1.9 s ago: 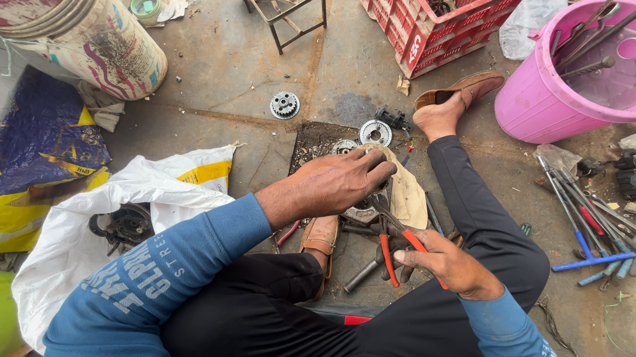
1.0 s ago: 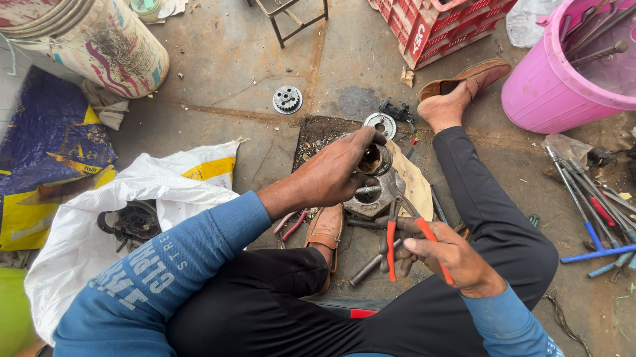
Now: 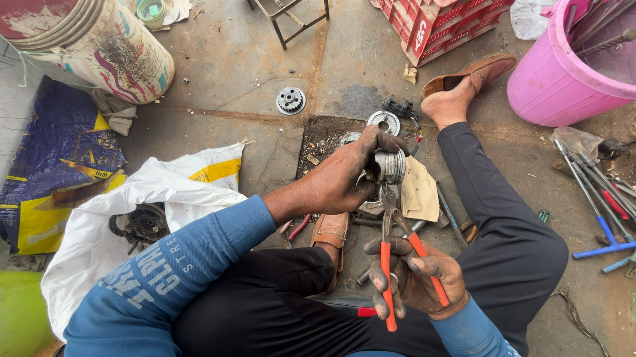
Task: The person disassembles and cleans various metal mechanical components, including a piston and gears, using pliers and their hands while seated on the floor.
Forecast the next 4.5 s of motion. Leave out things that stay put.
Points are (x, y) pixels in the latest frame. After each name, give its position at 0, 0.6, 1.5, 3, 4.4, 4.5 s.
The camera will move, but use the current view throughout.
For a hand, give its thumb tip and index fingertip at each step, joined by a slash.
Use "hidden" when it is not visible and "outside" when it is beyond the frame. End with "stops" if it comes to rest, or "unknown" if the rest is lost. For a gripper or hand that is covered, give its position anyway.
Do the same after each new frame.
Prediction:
orange-handled pliers: (396, 241) (393, 244) (396, 249) (462, 197) (419, 235) (419, 235)
left hand: (371, 183)/(398, 144) (369, 183)/(412, 145) (401, 191)/(416, 147) (404, 186)/(404, 130) (393, 197)/(404, 163) (397, 200)/(406, 160)
right hand: (419, 259)/(368, 248) (414, 264)/(362, 249) (418, 268)/(371, 245) (483, 213)/(463, 162) (413, 257)/(402, 247) (414, 257)/(402, 248)

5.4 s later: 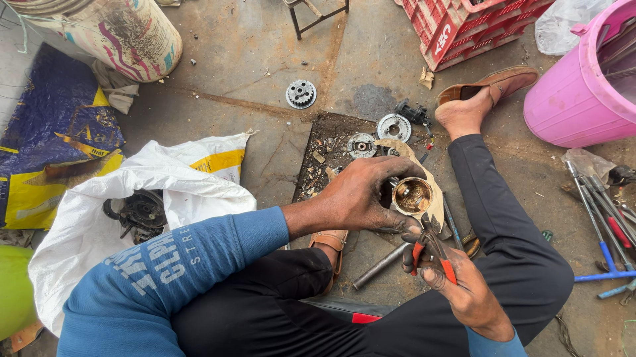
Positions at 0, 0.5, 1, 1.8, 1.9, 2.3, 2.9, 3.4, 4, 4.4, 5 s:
grooved metal piston: (410, 195) (408, 188) (407, 169) (392, 164) (393, 164) (387, 167) (381, 173) (402, 181) (411, 192) (418, 204) (419, 215)
orange-handled pliers: (431, 248) (436, 245) (448, 238) (373, 252) (370, 250) (367, 249) (367, 251) (371, 257) (394, 257) stops
left hand: (412, 230)/(421, 177) (409, 226)/(428, 175) (410, 194)/(417, 154) (399, 179)/(406, 158) (398, 179)/(407, 158) (391, 182)/(401, 165) (381, 184)/(393, 173) (399, 206)/(418, 168) (411, 219)/(429, 178) (404, 228)/(437, 181) (403, 236)/(430, 205)
right hand: (425, 269)/(408, 251) (430, 267)/(409, 258) (442, 261)/(421, 239) (375, 267)/(385, 236) (374, 270)/(382, 235) (372, 268)/(379, 237) (378, 262)/(381, 242) (375, 276)/(385, 243) (430, 220)/(435, 201) (433, 218)/(446, 202) (441, 217)/(453, 202)

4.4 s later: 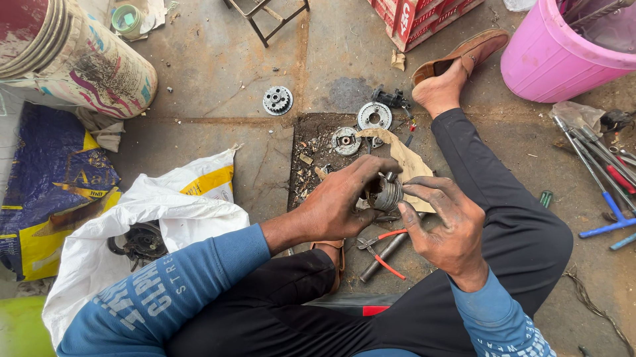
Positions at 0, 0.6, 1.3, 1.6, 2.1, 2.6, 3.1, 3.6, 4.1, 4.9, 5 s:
grooved metal piston: (385, 193) (387, 204) (389, 207) (378, 179) (364, 157) (347, 152) (376, 159) (397, 166) (404, 165) stops
left hand: (377, 218)/(398, 168) (378, 226)/(396, 192) (371, 224)/(398, 201) (379, 204)/(382, 164) (371, 179)/(357, 142) (354, 169)/(338, 138) (372, 179)/(378, 139) (387, 176)/(395, 146) (392, 195)/(396, 143) (395, 186)/(396, 145) (397, 192)/(395, 146)
right hand: (401, 204)/(409, 187) (410, 201)/(416, 185) (410, 189)/(407, 178) (393, 175)/(388, 174) (392, 197)/(382, 201) (475, 46)/(462, 63) (388, 178)/(398, 145) (397, 193)/(411, 145) (407, 190)/(413, 147) (418, 184)/(415, 148) (420, 183)/(414, 147)

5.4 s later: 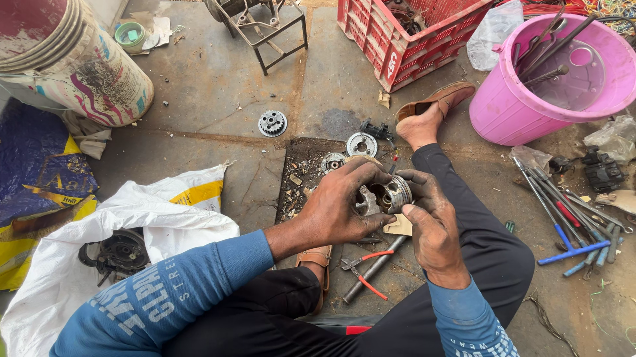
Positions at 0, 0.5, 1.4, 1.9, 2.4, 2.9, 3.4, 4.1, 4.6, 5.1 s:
grooved metal piston: (394, 194) (393, 192) (386, 198) (373, 198) (346, 211) (359, 197) (384, 186) (384, 189) (385, 181) (385, 179)
left hand: (386, 224)/(386, 180) (385, 221)/(385, 179) (374, 213)/(388, 178) (362, 209)/(385, 181) (356, 193)/(345, 202) (361, 195)/(365, 180) (378, 207)/(383, 170) (381, 213)/(381, 177) (384, 200)/(376, 174) (373, 169)/(371, 176)
right hand: (409, 212)/(400, 176) (412, 210)/(399, 173) (418, 188)/(423, 185) (394, 215)/(400, 211) (418, 232)/(409, 233) (482, 50)/(489, 35) (395, 204)/(404, 176) (394, 210)/(404, 177) (403, 204)/(395, 179) (398, 208)/(400, 185)

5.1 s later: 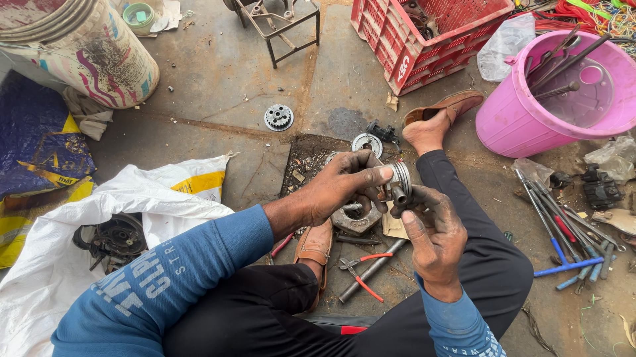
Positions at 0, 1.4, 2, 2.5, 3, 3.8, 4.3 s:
grooved metal piston: (397, 183) (399, 180) (403, 180) (396, 186) (374, 221) (405, 186) (406, 190)
left hand: (387, 172)/(383, 179) (402, 204)/(391, 173) (399, 198)/(397, 171) (388, 183)/(391, 188) (381, 200)/(370, 217) (392, 197)/(396, 173) (397, 207)/(397, 183)
right hand: (407, 213)/(411, 191) (415, 197)/(411, 179) (435, 187)/(427, 188) (422, 197)/(428, 196) (464, 218)/(475, 210) (415, 200)/(424, 173) (409, 212)/(419, 176)

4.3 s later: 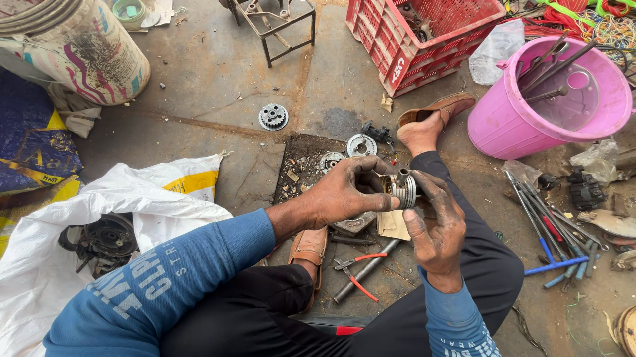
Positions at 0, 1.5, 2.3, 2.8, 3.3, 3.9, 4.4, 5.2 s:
grooved metal piston: (402, 188) (392, 195) (387, 191) (382, 190) (387, 175) (384, 205) (379, 201) (393, 198)
left hand: (394, 206)/(393, 182) (393, 213)/(391, 186) (391, 212)/(385, 190) (390, 212)/(379, 186) (391, 195)/(382, 166) (387, 194)/(386, 194) (386, 189)/(382, 191) (388, 213)/(399, 175)
right hand: (406, 211)/(416, 174) (390, 216)/(404, 191) (386, 213)/(404, 189) (387, 214)/(399, 191) (390, 204)/(409, 202) (423, 191)/(434, 202) (591, 32)/(621, 12) (403, 194)/(405, 178)

